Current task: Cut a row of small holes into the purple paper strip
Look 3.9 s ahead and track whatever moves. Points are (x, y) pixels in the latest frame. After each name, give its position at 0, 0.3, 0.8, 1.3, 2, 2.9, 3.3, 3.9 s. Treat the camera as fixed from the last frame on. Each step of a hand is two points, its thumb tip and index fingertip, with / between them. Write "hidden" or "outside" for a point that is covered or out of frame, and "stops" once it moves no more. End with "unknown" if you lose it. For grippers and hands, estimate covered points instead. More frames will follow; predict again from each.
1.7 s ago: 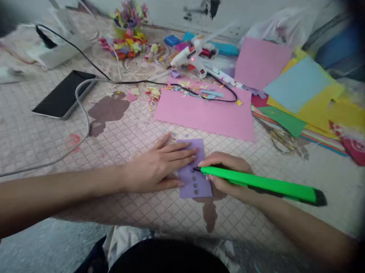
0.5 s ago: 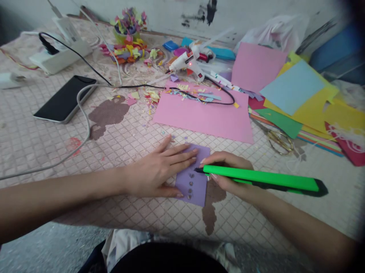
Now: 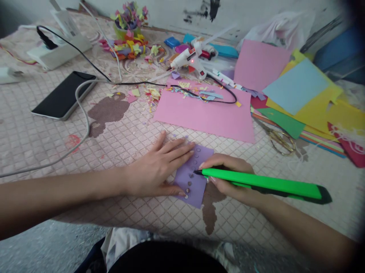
green utility knife: (262, 184) (261, 188) (261, 189) (261, 192) (261, 190) (261, 182) (260, 187) (259, 189)

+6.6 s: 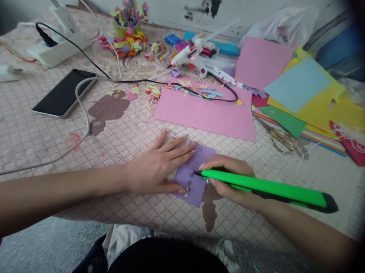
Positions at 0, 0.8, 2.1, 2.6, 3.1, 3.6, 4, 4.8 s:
green utility knife: (265, 187) (263, 190) (261, 187) (261, 184) stops

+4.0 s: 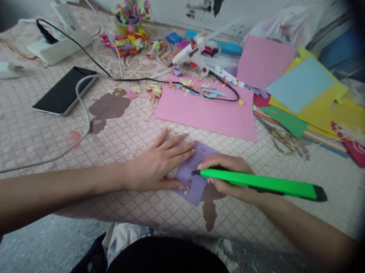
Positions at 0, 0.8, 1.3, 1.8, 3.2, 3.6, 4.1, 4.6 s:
green utility knife: (259, 183) (261, 183) (261, 183) (263, 179) (267, 164) stops
right hand: (210, 176)/(201, 172) (211, 174)/(201, 171) (210, 175)/(201, 172) (211, 174)/(203, 172) (217, 154)/(215, 149) stops

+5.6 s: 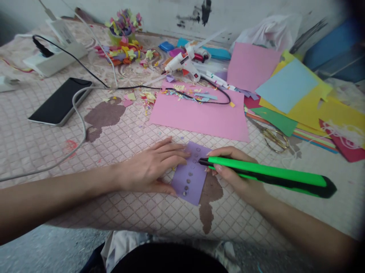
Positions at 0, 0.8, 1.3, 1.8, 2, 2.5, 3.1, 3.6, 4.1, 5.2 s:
green utility knife: (266, 174) (273, 186) (268, 192) (266, 192) (266, 191) (265, 186) (273, 195) (271, 196) (270, 196) (268, 190)
left hand: (179, 195)/(188, 165) (189, 193)/(207, 160) (188, 192)/(205, 160) (189, 192)/(204, 159) (188, 193)/(203, 159) (189, 192)/(204, 159) (187, 185)/(202, 161) (189, 185)/(201, 161) stops
right hand: (214, 164)/(210, 158) (215, 175)/(210, 171) (211, 175)/(205, 173) (210, 175)/(203, 173) (210, 175)/(203, 174) (211, 175)/(204, 172) (215, 177)/(207, 173) (213, 177)/(205, 173) (212, 178)/(204, 173) (213, 176)/(206, 171)

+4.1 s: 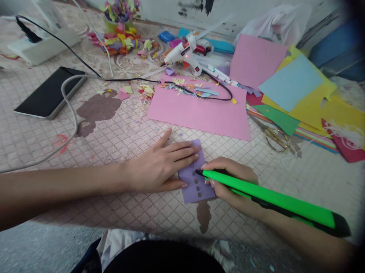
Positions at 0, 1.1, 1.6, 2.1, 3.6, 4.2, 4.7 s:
green utility knife: (271, 198) (269, 192) (267, 192) (266, 192) (274, 196) (268, 196) (265, 196)

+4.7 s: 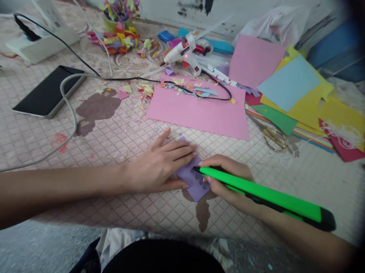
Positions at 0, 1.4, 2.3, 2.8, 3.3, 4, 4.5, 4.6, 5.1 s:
green utility knife: (263, 194) (265, 196) (264, 196) (265, 194) (262, 196) (266, 179) (265, 166) stops
left hand: (188, 185)/(199, 159) (189, 184)/(198, 159) (190, 184)/(197, 158) (189, 185)/(198, 159) (190, 185)/(197, 160) (191, 185)/(199, 159) (181, 188)/(197, 166) (174, 192)/(194, 174) (179, 193)/(196, 168)
right hand: (207, 176)/(199, 170) (209, 175)/(200, 169) (207, 175)/(200, 169) (208, 172)/(202, 168) (207, 174)/(199, 170) (211, 169)/(206, 163) (218, 158)/(214, 152) (218, 158)/(214, 152) (220, 156)/(216, 150)

